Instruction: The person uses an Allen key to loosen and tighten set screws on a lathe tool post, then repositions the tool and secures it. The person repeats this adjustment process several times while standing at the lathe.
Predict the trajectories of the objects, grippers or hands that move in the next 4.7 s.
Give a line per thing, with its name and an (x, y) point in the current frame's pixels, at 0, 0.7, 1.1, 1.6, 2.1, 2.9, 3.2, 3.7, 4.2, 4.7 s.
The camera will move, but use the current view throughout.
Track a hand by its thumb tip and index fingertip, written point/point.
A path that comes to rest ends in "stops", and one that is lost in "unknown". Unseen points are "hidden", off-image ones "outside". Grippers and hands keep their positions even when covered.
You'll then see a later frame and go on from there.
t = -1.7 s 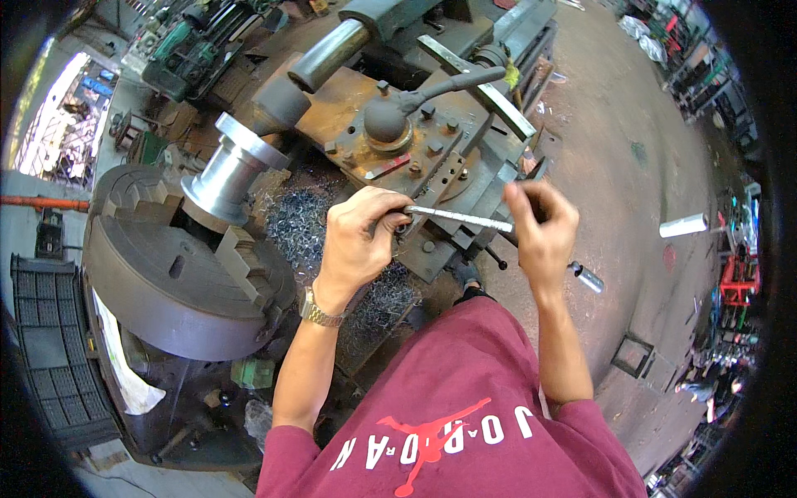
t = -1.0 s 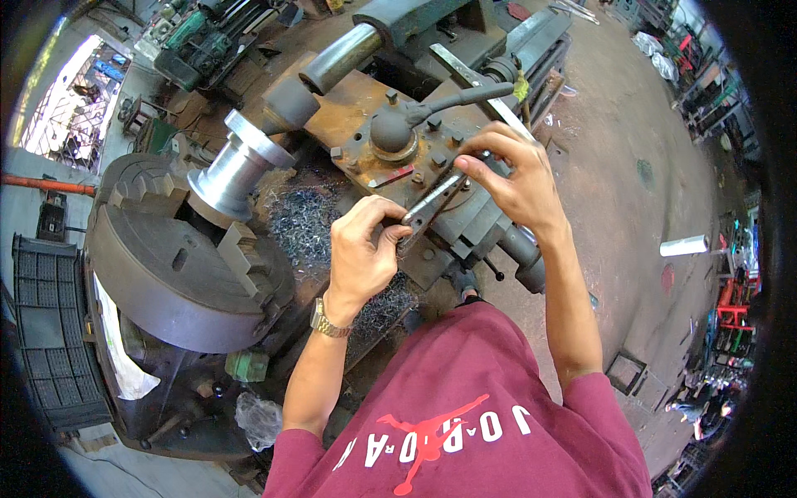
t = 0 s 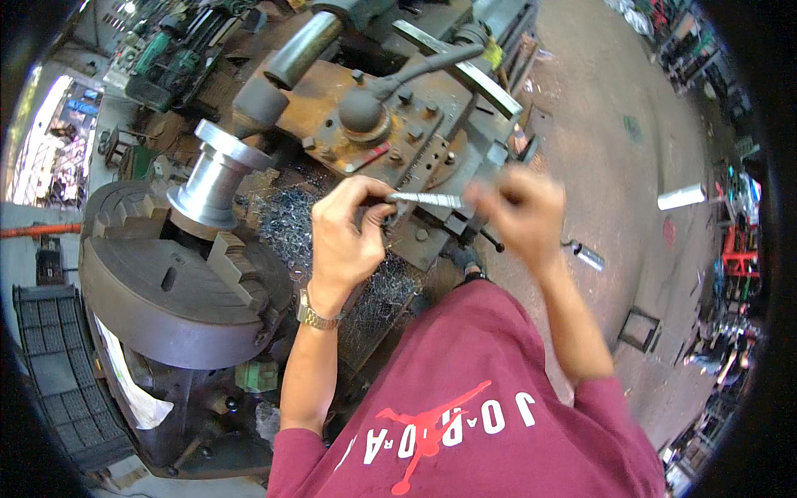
steel L-shaped Allen key: (438, 200) (384, 174) (361, 91) (354, 136) (349, 170) (396, 137) (383, 143) (392, 207) (389, 211) hidden
left hand: (377, 203)/(383, 195) (373, 195)/(371, 186) (337, 146)/(320, 102) (379, 187)/(384, 177) (375, 192)/(374, 170) (399, 197)/(399, 181) (414, 206)/(416, 195) (412, 204)/(414, 197) (412, 202)/(411, 191) (425, 202)/(412, 193)
right hand: (457, 185)/(476, 185) (404, 178)/(404, 154) (372, 101)/(344, 85) (343, 142)/(322, 105) (288, 204)/(350, 186) (422, 120)/(357, 138) (373, 75)/(399, 188) (371, 121)/(361, 165) (322, 157)/(352, 179) (319, 155)/(345, 141)

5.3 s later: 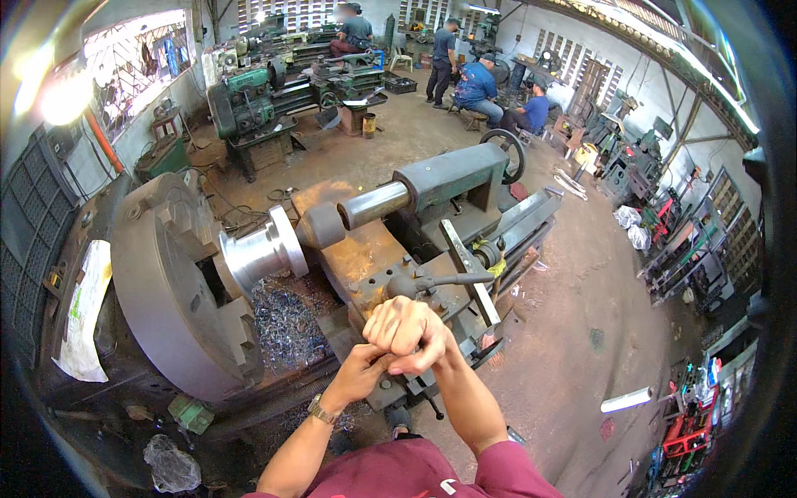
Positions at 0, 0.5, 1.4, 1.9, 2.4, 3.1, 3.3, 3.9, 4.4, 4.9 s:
steel L-shaped Allen key: hidden (383, 350) (412, 321) (422, 322) (408, 345) (383, 337) (407, 331) (412, 327) (408, 345) hidden
left hand: (395, 356)/(401, 358) (393, 372)/(385, 367) (391, 354)/(388, 359) (399, 354)/(401, 350) (398, 356)/(402, 350) (407, 364)/(408, 363) (393, 341)/(400, 338) (409, 357)/(415, 349) (322, 346)/(331, 355) (380, 346)/(384, 327)
right hand: (391, 371)/(421, 339) (368, 366)/(383, 321) (454, 332)/(389, 320) (453, 295)/(413, 337) (409, 303)/(411, 310) (349, 358)/(389, 345) (358, 352)/(397, 340) (408, 303)/(396, 287) (405, 351)/(409, 327) (387, 342)/(398, 343)

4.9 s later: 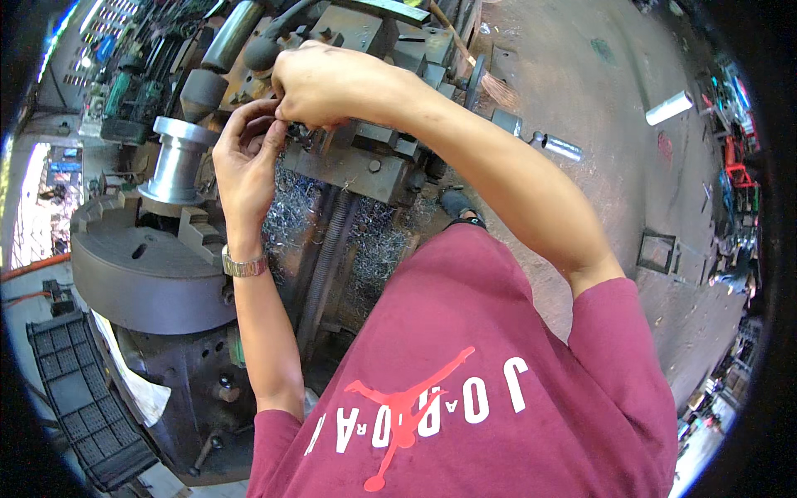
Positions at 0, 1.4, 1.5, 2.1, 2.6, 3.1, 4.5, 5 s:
steel L-shaped Allen key: hidden (336, 142) (337, 143) (299, 82) (318, 37) (309, 117) (336, 136) (317, 88)
left hand: (284, 123)/(275, 103) (294, 132)/(292, 119) (294, 132)/(291, 119) (303, 132)/(289, 123) (304, 134)/(288, 129) (308, 150)/(293, 125) (295, 143)/(293, 127) (303, 139)/(291, 128)
right hand: (283, 112)/(305, 106) (378, 142)/(348, 126) (385, 119)/(354, 111) (330, 1)/outside (287, 111)/(282, 102) (324, 108)/(324, 103) (373, 132)/(357, 120) (329, 23)/(335, 8)

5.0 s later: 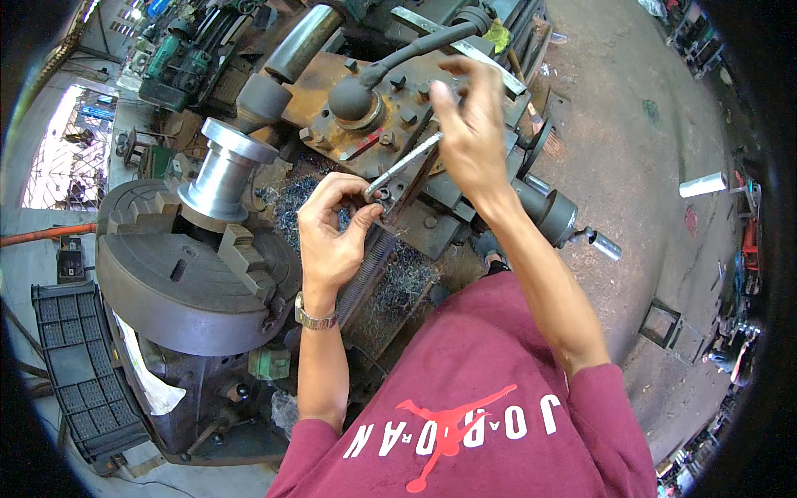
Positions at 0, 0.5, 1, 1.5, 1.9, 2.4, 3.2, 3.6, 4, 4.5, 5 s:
steel L-shaped Allen key: (407, 159) (389, 158) (411, 126) (399, 132) (389, 129) (439, 149) (373, 275) (351, 259) (401, 263) (446, 195) (406, 146)
left hand: (379, 206)/(369, 192) (390, 211)/(376, 186) (408, 146)/(401, 100) (398, 151)/(368, 141) (392, 150)/(364, 145) (367, 183)/(372, 162) (363, 194)/(371, 197) (372, 199)/(379, 197) (372, 197)/(380, 193) (376, 204)/(376, 193) (382, 216)/(369, 205)
right hand: (435, 88)/(443, 69) (408, 92)/(394, 66) (426, 94)/(417, 69) (407, 117)/(414, 128) (386, 110)/(392, 126) (467, 133)/(474, 141) (359, 305)/(386, 310) (332, 306)/(346, 307) (409, 272)/(434, 290) (524, 132)/(497, 139) (448, 93)/(429, 105)

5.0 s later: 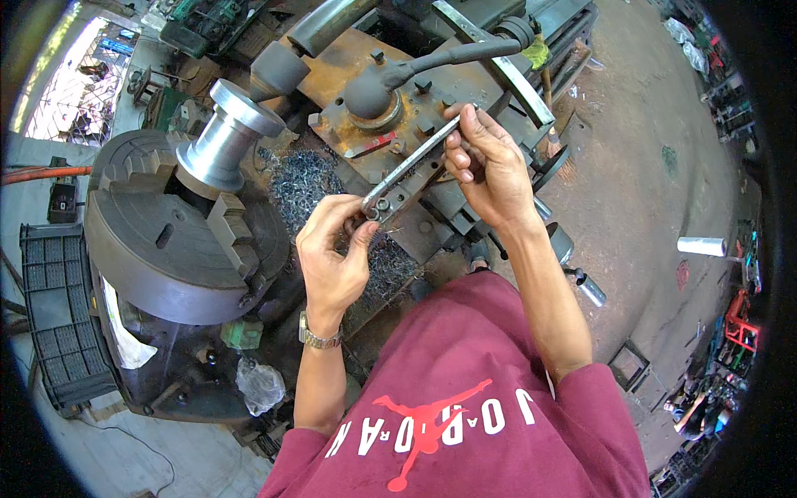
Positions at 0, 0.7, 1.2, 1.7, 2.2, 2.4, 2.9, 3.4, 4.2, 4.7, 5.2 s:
steel L-shaped Allen key: (417, 156) (478, 120) (371, 218) (395, 196) (356, 175) (350, 167) (334, 109) (365, 175) (353, 188) (353, 194) (353, 180)
left hand: (378, 221)/(367, 207) (374, 219)/(366, 215) (369, 220)/(358, 188) (338, 210)/(361, 204) (366, 197)/(385, 174) (366, 192)/(385, 178) (367, 188)/(371, 168) (386, 194)/(397, 186) (378, 187)/(392, 175) (371, 186)/(373, 167) (381, 195)/(375, 180)
right hand: (474, 110)/(451, 117) (531, 83)/(503, 82) (379, 218)/(393, 178) (438, 206)/(426, 176) (318, 151)/(329, 129) (323, 132)/(332, 133) (323, 49)/(297, 145) (270, 159)/(319, 177) (238, 170)/(291, 187) (382, 116)/(319, 107) (320, 72)/(295, 140)

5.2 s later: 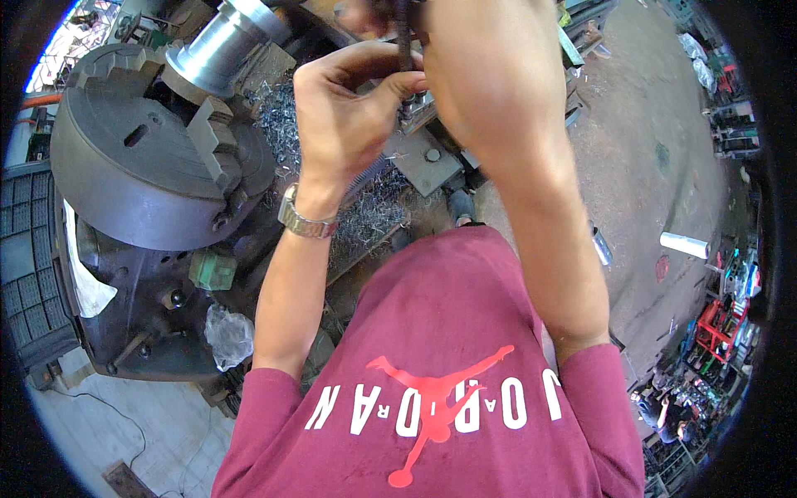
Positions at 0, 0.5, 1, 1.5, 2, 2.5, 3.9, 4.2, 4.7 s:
steel L-shaped Allen key: (405, 35) (417, 51) (404, 60) (412, 63) (408, 44) (404, 24) (395, 38) (419, 50) (397, 70)
left hand: (420, 76)/(415, 59) (426, 68)/(426, 57) (426, 70)/(417, 58) (447, 71)/(425, 55) (433, 60)/(404, 49) (416, 72)/(437, 55) (417, 66)/(432, 57) (433, 75)/(428, 60) (382, 87)/(383, 41)
right hand: outside outside outside outside/(338, 3) outside outside outside outside outside

